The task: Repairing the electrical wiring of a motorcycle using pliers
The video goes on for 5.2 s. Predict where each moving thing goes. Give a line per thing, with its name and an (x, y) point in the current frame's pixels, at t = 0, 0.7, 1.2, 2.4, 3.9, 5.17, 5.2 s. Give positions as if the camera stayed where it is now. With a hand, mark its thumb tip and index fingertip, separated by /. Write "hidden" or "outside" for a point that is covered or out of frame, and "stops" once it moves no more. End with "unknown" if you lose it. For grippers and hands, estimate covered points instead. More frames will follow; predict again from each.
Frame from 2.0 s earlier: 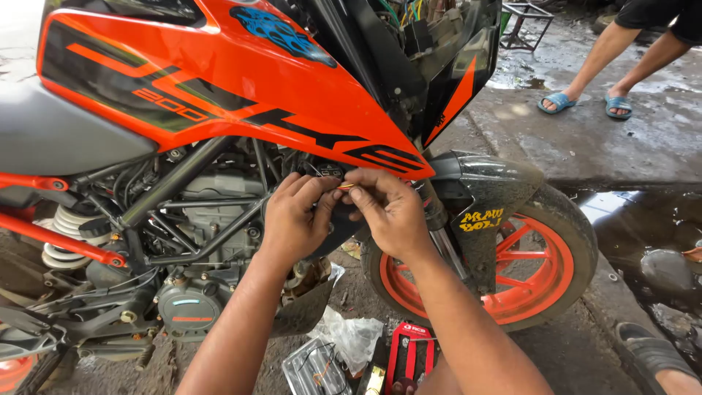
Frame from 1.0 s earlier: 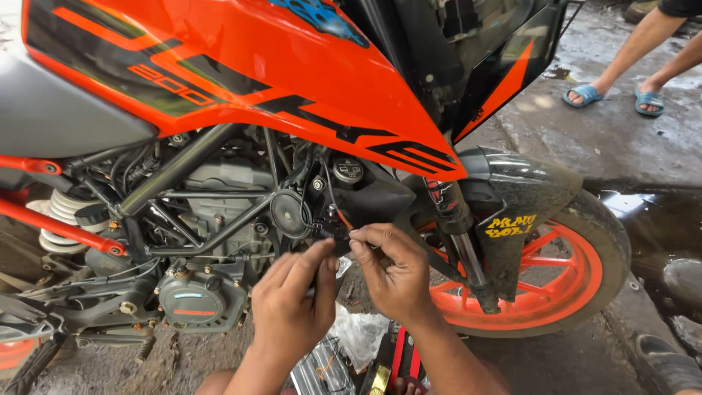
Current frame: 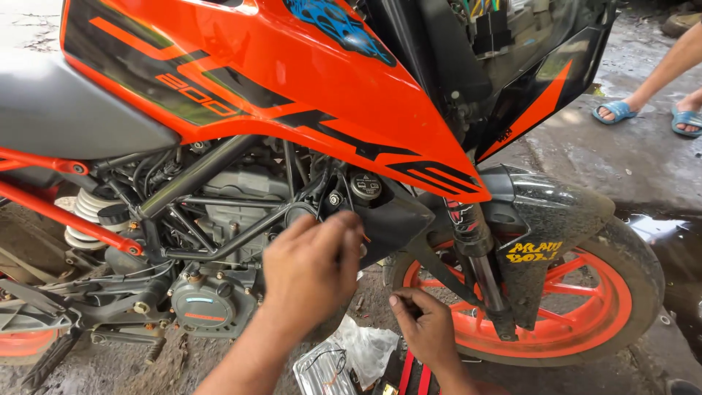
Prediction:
thin black cable with red and yellow wire ends: (351, 205) (323, 194) (330, 198) (381, 226) stops
pliers with red and black handles: hidden hidden hidden hidden (385, 333) (395, 264) (397, 263)
left hand: (352, 228)/(353, 226) (321, 219)/(318, 228) (314, 221)/(311, 222) outside/(269, 372) outside (292, 357)/(301, 333) (292, 347)/(304, 324)
right hand: (394, 301)/(391, 299) (351, 191)/(351, 186) (374, 227)/(360, 207) outside/(488, 380) (365, 354)/(365, 342) (364, 261)/(375, 265) (366, 261)/(377, 264)

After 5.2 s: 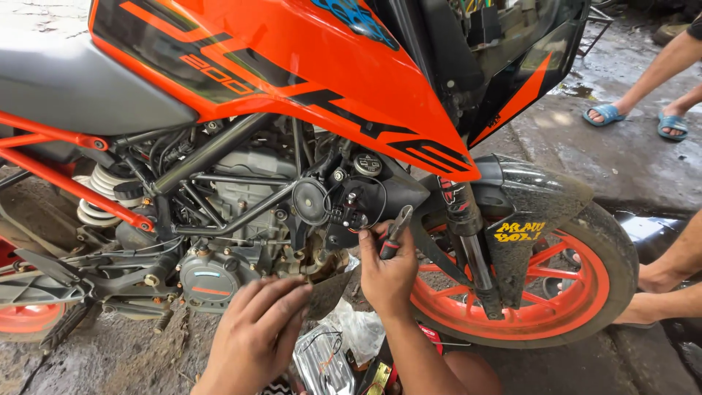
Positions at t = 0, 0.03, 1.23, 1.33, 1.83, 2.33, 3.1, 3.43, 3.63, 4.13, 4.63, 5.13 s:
thin black cable with red and yellow wire ends: (384, 203) (386, 201) (402, 194) (407, 194) (396, 187) (384, 234) (360, 247) (370, 263) (374, 260) (380, 246) (384, 254) (382, 258)
pliers with red and black handles: (395, 236) (397, 235) (455, 205) (461, 203) (453, 192) (411, 267) (399, 292) (402, 289) (401, 290) (416, 287) (408, 285) (406, 286)
left hand: (304, 309)/(312, 288) (305, 298)/(316, 277) (411, 197)/(414, 182) (409, 200)/(416, 179) (399, 194)/(394, 193) (387, 233)/(396, 227) (371, 274)/(368, 265) (388, 282)/(367, 267) (394, 280)/(371, 267) (373, 254)/(378, 252) (377, 263)/(380, 258) (381, 272)/(372, 268)
right hand: (367, 233)/(377, 236) (369, 233)/(379, 235) (410, 208)/(427, 198) (413, 204)/(431, 197) (413, 191)/(426, 187) (389, 275)/(397, 261) (388, 300)/(395, 274) (384, 295)/(383, 274) (385, 296)/(387, 264) (401, 293)/(414, 261) (398, 294)/(406, 261) (400, 294)/(405, 271)

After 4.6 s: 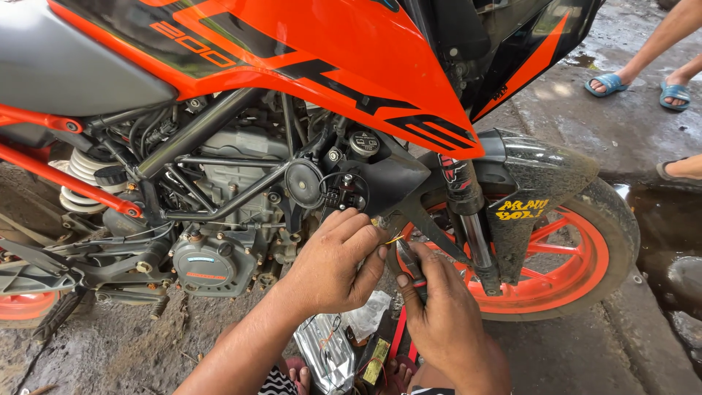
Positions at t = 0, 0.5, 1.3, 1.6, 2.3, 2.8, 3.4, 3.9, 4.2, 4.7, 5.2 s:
thin black cable with red and yellow wire ends: (389, 239) (387, 244) (379, 248) (381, 257) (366, 213) (362, 223) (374, 237) (367, 226) (371, 216) (380, 213) (366, 211)
pliers with red and black handles: (412, 269) (410, 270) (411, 281) (406, 282) (400, 288) (399, 296) (409, 290) (405, 285) (404, 275) (418, 276) (403, 270)
left hand: (381, 250)/(385, 243) (386, 258)/(376, 254) (388, 265)/(363, 260) (371, 262)/(366, 266) (369, 266)/(362, 274) (374, 289)/(360, 290) (391, 288)/(384, 270) (385, 277)/(383, 275) (389, 262)/(385, 262) (405, 258)/(403, 261) (384, 252)/(383, 253)
right hand: (402, 278)/(411, 244) (404, 278)/(409, 253) (391, 286)/(393, 259) (388, 288)/(391, 262) (385, 292)/(391, 257) (384, 304)/(392, 273) (404, 305)/(409, 268) (398, 298)/(401, 261) (400, 288)/(400, 257) (416, 286)/(415, 256) (398, 283)/(399, 253)

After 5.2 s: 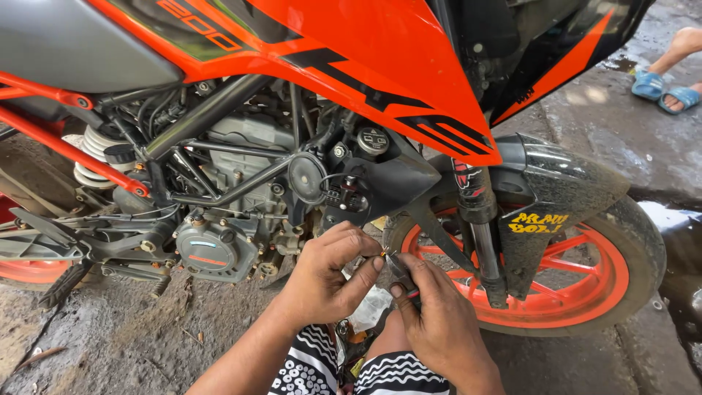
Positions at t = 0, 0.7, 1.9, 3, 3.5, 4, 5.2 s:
thin black cable with red and yellow wire ends: (365, 213) (372, 212) (364, 187) (334, 190) (362, 179) (369, 175) (403, 167)
roll of black electrical tape: hidden hidden (268, 339) (283, 326) (285, 325) (278, 322) (286, 314)
left hand: (380, 258)/(379, 259) (401, 275)/(369, 265) (356, 203)/(353, 197) (292, 351)/(292, 335) (293, 355)/(290, 337) (287, 345)/(283, 326) (390, 176)/(399, 171)
right hand: (395, 289)/(400, 257) (391, 288)/(391, 264) (477, 335)/(482, 330) (352, 172)/(347, 166) (324, 222)/(331, 209) (355, 217)/(361, 213) (410, 164)/(410, 161)

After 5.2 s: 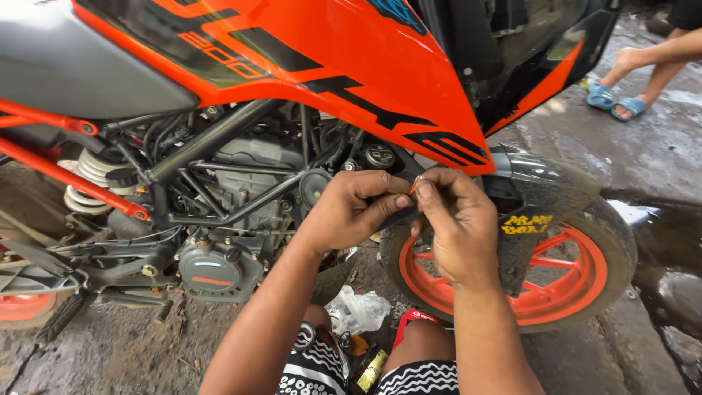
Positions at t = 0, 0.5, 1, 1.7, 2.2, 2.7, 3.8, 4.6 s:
thin black cable with red and yellow wire ends: (414, 188) (409, 198) (409, 190) (413, 196) (413, 199) (404, 198) (340, 203) (340, 203)
roll of black electrical tape: (303, 336) (303, 336) (303, 336) (303, 336) (303, 336) (303, 336) hidden (353, 348)
left hand: (409, 197)/(417, 193) (409, 201)/(415, 198) (407, 199)/(412, 195) (407, 209)/(406, 202) (406, 209)/(406, 203) (404, 207)/(412, 203) (342, 315)/(340, 296) (356, 358)/(342, 322)
right hand: (423, 185)/(421, 182) (418, 192)/(418, 183) (421, 211)/(417, 207) (433, 202)/(431, 203) (426, 198)/(424, 202) (431, 194)/(427, 189) (408, 290)/(406, 281) (340, 365)/(354, 327)

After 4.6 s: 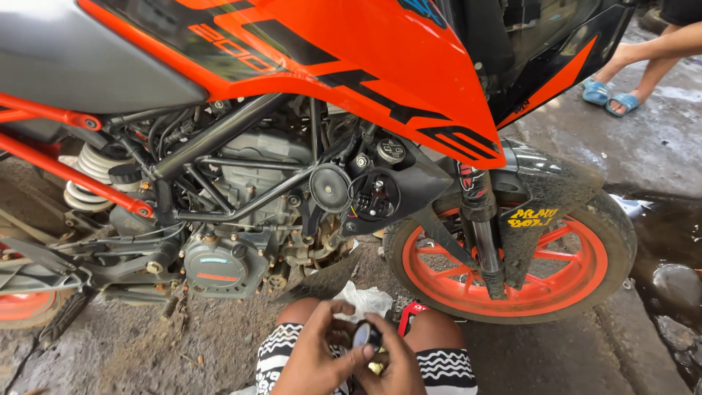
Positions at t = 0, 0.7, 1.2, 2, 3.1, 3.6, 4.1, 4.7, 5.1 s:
roll of black electrical tape: (366, 338) (398, 358) (375, 358) (358, 361) (351, 347) (361, 346) (372, 354) (331, 348) (284, 360)
left hand: (370, 347)/(355, 313) (374, 337)/(371, 333) (376, 381)/(359, 351) (333, 387)/(347, 375) (340, 368)/(335, 357) (349, 367)/(349, 360) (363, 375)/(360, 367) (322, 378)/(328, 364) (281, 385)/(287, 367)
right hand: (353, 356)/(365, 318) (378, 367)/(407, 336) (390, 383)/(391, 331) (390, 351)/(390, 348) (408, 343)/(407, 345) (419, 343)/(421, 344) (411, 332)/(410, 333) (378, 307)/(381, 296) (363, 254)/(368, 229)

